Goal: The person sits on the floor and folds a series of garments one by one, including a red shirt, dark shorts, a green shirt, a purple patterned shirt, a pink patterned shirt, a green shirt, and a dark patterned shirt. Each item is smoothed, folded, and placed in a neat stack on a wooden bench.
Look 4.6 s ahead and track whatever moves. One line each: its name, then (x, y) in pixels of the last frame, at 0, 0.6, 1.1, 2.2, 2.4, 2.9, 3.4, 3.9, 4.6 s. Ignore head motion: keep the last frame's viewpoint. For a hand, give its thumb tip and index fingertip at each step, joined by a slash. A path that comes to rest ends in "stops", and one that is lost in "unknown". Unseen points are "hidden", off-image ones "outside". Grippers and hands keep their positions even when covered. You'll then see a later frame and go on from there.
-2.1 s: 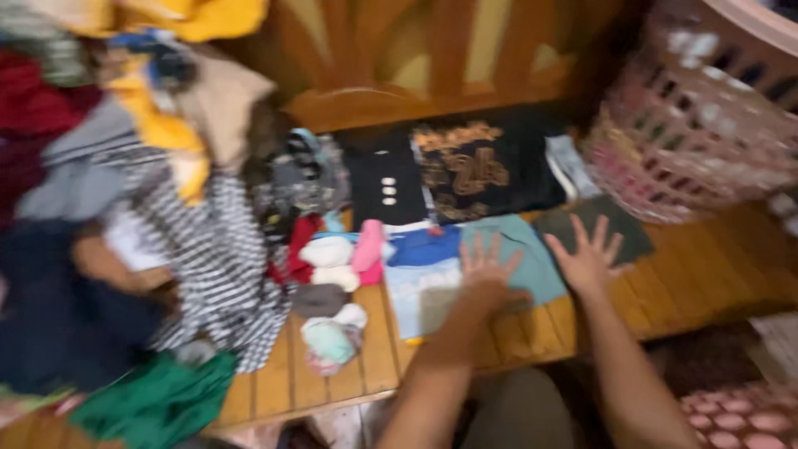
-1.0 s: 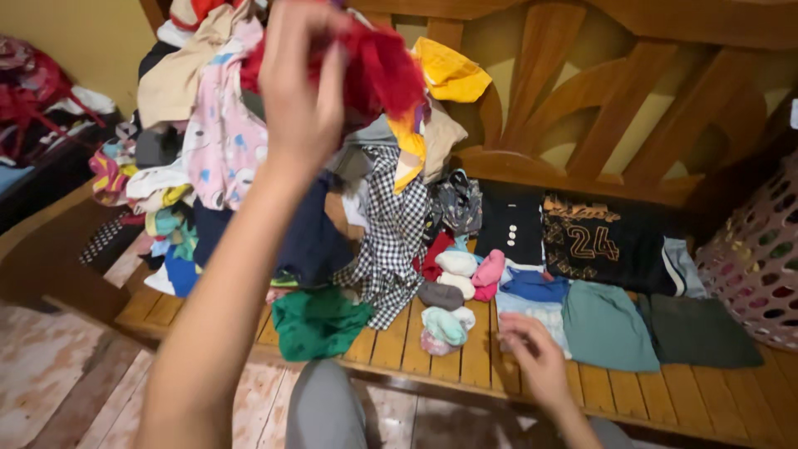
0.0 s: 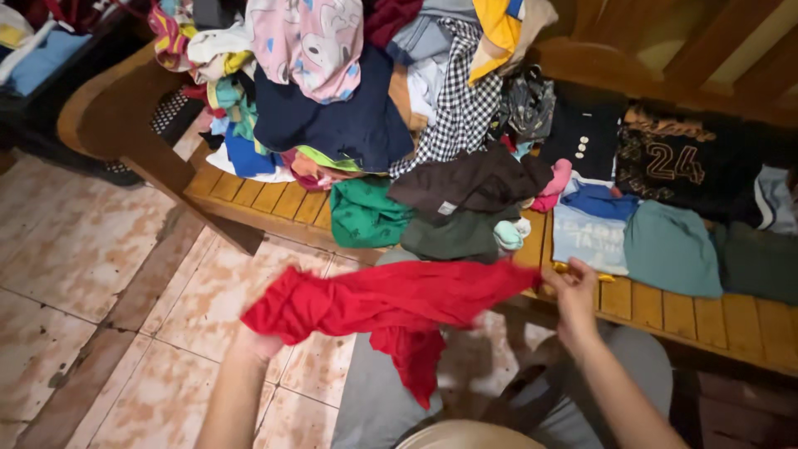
red shirt with cartoon animal print: (393, 303) (373, 328) (408, 348) (407, 327) (428, 315) (455, 322) (475, 312) (489, 315) (524, 331)
dark brown shorts: (468, 182) (468, 182) (468, 182) (390, 211) (399, 211) stops
dark olive green garment: (451, 234) (451, 234) (451, 234) (450, 209) (446, 231) stops
left hand: (278, 276)/(295, 267) (320, 265)/(338, 255) (363, 301)/(409, 305) (389, 301)/(402, 280) (413, 273)/(421, 260) (467, 258)/(488, 275) (446, 255)/(477, 266) (481, 297)/(494, 288) (520, 319)/(533, 296)
right hand: (550, 272)/(565, 263) (460, 327)/(459, 322) (499, 264)/(499, 256) (406, 230)/(398, 220) (442, 188)/(433, 191) (501, 300)/(506, 278) (532, 299)/(512, 281) (553, 283)/(527, 258) (585, 297)/(558, 272)

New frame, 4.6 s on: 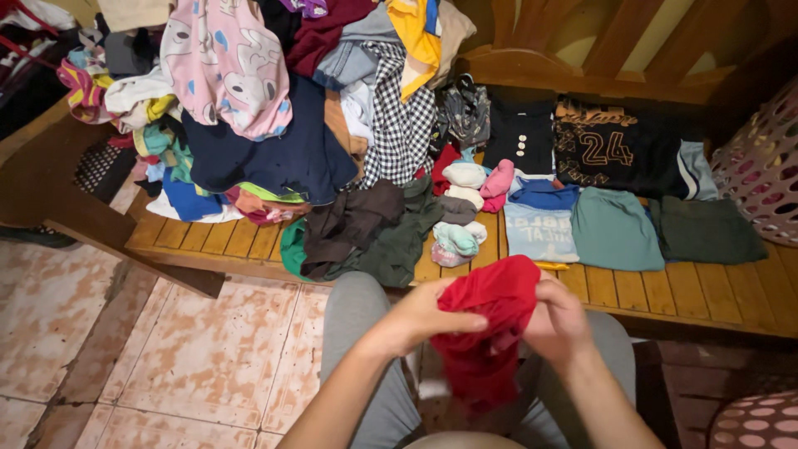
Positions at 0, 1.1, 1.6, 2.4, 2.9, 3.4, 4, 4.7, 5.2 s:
red shirt with cartoon animal print: (489, 327) (490, 293) (462, 310) (458, 289) (479, 298) (486, 296) (445, 321) (472, 315) (478, 335)
left hand: (474, 320)/(485, 295) (451, 301)/(482, 269) (483, 277)/(498, 273) (421, 231)/(458, 237) (461, 296)/(488, 267) (450, 265)/(467, 253) (474, 285)/(494, 265) (442, 263)/(464, 279) (470, 301)/(483, 279)
right hand: (534, 288)/(507, 267) (557, 224)/(534, 225) (505, 275)/(511, 228) (502, 264)/(486, 257) (540, 243)/(527, 244) (559, 258)/(547, 259) (513, 281)/(500, 271) (535, 256)/(537, 241) (501, 283)/(467, 281)

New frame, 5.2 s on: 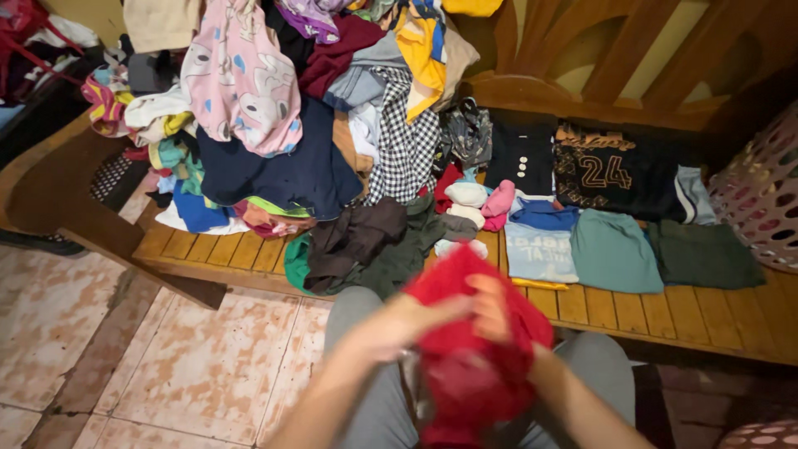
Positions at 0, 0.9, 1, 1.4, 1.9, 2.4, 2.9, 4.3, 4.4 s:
red shirt with cartoon animal print: (474, 349) (494, 300) (475, 304) (439, 311) (332, 308) (349, 316) (341, 262) (356, 380) (356, 380)
left hand: (464, 314)/(478, 293) (436, 321)/(451, 302) (403, 330)/(432, 308) (297, 290)/(378, 267) (241, 281)/(328, 263) (302, 310)/(343, 290) (181, 260)/(193, 242) (225, 350)/(241, 329) (240, 349)/(256, 331)
right hand: (497, 297)/(464, 295) (576, 227)/(538, 218) (611, 222)/(579, 208) (595, 242)/(553, 227) (521, 245)/(506, 254) (458, 290)/(425, 286) (530, 142)/(520, 141) (466, 268)/(462, 259) (461, 272)/(453, 264)

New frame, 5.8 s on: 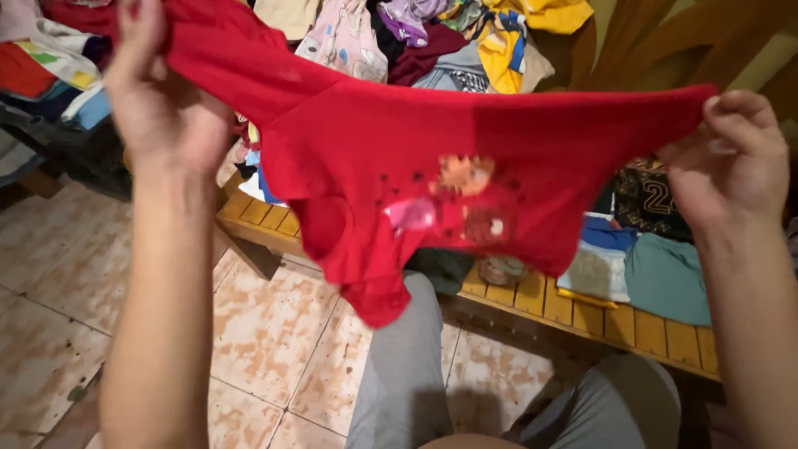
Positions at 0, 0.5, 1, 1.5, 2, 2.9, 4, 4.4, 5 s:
red shirt with cartoon animal print: (430, 175) (430, 362) (410, 326) (412, 317) (397, 368) (397, 358) (397, 389) (433, 330) (331, 344)
left hand: (141, 19)/outside outside (343, 357)/(352, 352) (261, 363)/(256, 351) (318, 377)/(321, 353) (351, 311)/(349, 305) (334, 363)/(347, 358) (309, 312)/(320, 302) (205, 341)/(225, 328)
right hand: (707, 117)/(725, 107) (620, 363)/(619, 370) (502, 346)/(494, 320) (574, 333)/(573, 312) (494, 365)/(488, 353) (458, 311)/(462, 301) (458, 363)/(445, 362) (546, 292)/(534, 284) (457, 291)/(457, 291)

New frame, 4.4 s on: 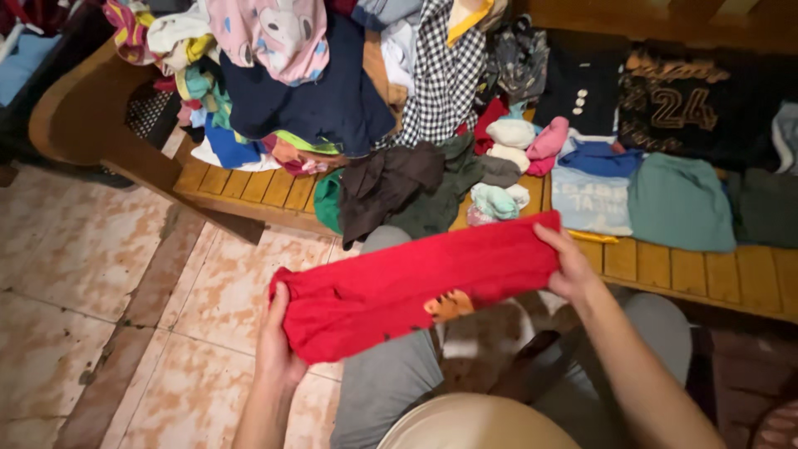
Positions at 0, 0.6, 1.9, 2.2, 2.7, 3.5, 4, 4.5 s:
red shirt with cartoon animal print: (418, 287) (311, 314) (334, 306) (322, 313) (399, 282) (371, 303) (382, 284) (607, 191)
left hand: (277, 289)/(290, 274) (170, 334)/(192, 315) (226, 311)/(234, 305) (224, 314)/(232, 310) (308, 299)/(300, 294) (352, 292)/(347, 278) (337, 286)/(377, 280) (573, 175)/(581, 173)
right hand: (538, 230)/(525, 222) (443, 238)/(444, 238) (424, 267)/(434, 239) (411, 270)/(411, 247) (487, 234)/(483, 218) (428, 266)/(428, 251) (421, 329)/(400, 307) (628, 215)/(629, 202)

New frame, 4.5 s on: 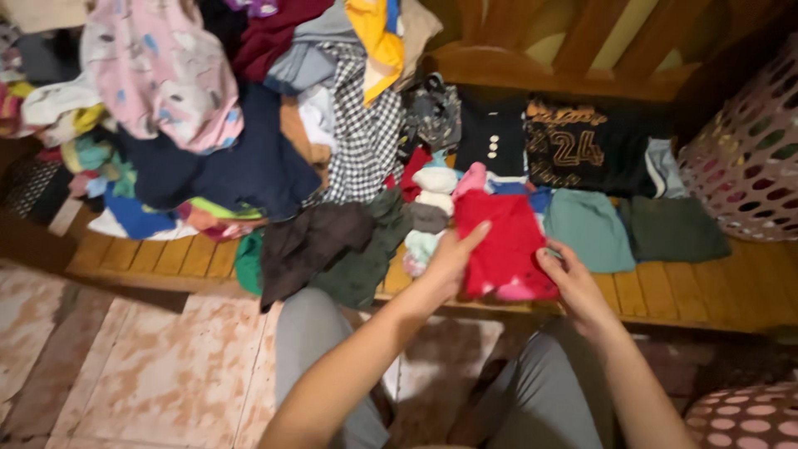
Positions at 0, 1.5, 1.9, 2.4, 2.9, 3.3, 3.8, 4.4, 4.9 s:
red shirt with cartoon animal print: (505, 246) (537, 183) (511, 187) (447, 321) stops
dark brown shorts: (314, 243) (314, 243) (314, 243) (325, 237) (394, 317) (423, 279) (427, 255) (382, 270) (402, 324)
left hand: (486, 223)/(493, 219) (503, 256)/(488, 212) (492, 272)/(483, 230) (296, 240)/(291, 234) (360, 269)/(365, 224) (305, 287)/(305, 268) (290, 339)/(315, 330) (270, 295)/(241, 291) (333, 287)/(311, 270)
right hand: (537, 254)/(538, 240) (544, 224)/(559, 207) (481, 223)/(494, 195) (471, 224)/(479, 197) (451, 262)/(430, 232) (522, 226)/(522, 212) (528, 202)/(488, 184) (530, 234)/(530, 217) (435, 268)/(426, 248)

